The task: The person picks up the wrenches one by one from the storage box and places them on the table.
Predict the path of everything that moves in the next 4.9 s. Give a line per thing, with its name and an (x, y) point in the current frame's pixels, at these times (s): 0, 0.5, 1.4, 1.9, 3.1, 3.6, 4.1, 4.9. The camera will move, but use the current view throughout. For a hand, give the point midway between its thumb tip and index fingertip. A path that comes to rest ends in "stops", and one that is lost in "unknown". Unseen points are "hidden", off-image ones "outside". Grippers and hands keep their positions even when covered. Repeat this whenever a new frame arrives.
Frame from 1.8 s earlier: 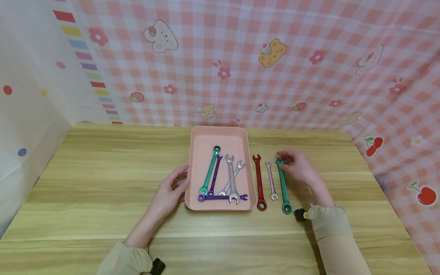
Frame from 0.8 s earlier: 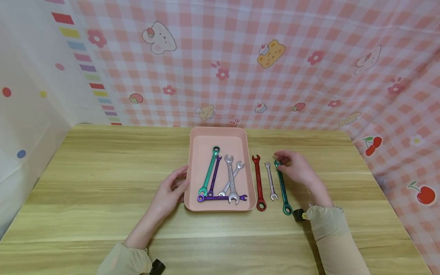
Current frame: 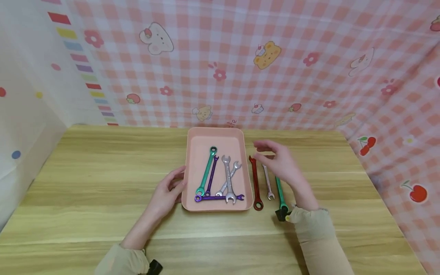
green combination wrench: (207, 171) (207, 171) (207, 171) (207, 172) (200, 181) (196, 180) (196, 178) (217, 153)
right hand: (251, 148) (236, 148) (206, 139) (207, 144) (196, 153) (191, 153) (193, 149) (219, 125)

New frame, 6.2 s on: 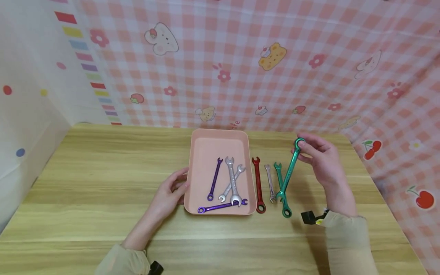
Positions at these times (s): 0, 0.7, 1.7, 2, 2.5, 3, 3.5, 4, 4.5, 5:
green combination wrench: (290, 170) (301, 180) (298, 187) (297, 189) (295, 189) stops
right hand: (293, 140) (298, 149) (290, 158) (288, 160) (286, 163) (284, 163) (284, 154) (268, 148) (240, 148) (226, 149)

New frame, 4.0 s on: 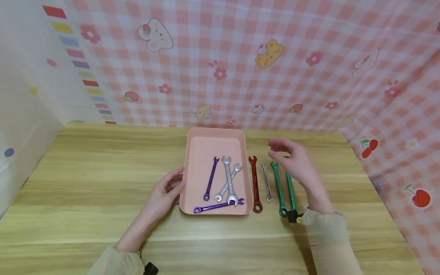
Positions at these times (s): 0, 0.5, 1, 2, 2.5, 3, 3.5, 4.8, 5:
small purple wrench: (211, 178) (211, 178) (211, 178) (211, 178) (211, 178) (211, 179) (205, 185) (201, 189) (203, 190)
right hand: (264, 147) (236, 147) (222, 149) (211, 157) (208, 155) (207, 158) (200, 161) (189, 164) (187, 166)

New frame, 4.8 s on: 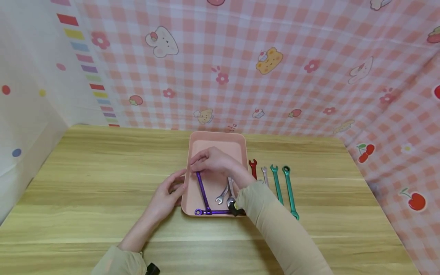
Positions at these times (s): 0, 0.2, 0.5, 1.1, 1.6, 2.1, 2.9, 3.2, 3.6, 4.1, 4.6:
small purple wrench: (202, 190) (204, 192) (204, 185) (232, 169) (273, 169) (296, 173) (308, 186) (307, 190) (304, 191) stops
right hand: (191, 166) (189, 168) (194, 160) (232, 143) (276, 143) (296, 146) (298, 161) (296, 165) (293, 169) stops

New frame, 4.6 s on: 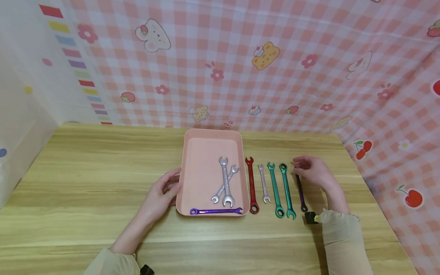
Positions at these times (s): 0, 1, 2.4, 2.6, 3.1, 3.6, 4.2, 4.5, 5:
large silver open-end wrench: (226, 182) (226, 182) (226, 182) (222, 183) (222, 187) (223, 190) stops
right hand: (288, 164) (253, 153) (211, 155) (202, 157) (201, 164) (202, 170) (203, 171) stops

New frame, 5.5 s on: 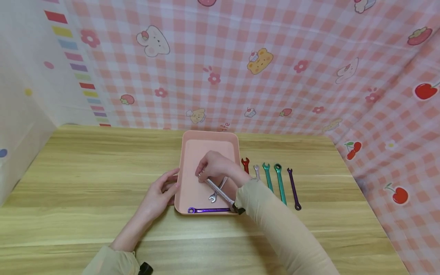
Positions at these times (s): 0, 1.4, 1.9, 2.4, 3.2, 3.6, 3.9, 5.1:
large silver open-end wrench: (219, 191) (249, 168) (287, 178) (309, 187) (307, 193) (305, 194) (305, 193) (306, 198)
right hand: (198, 176) (251, 142) (287, 151) (303, 159) (297, 170) (294, 171) (294, 170) (267, 160)

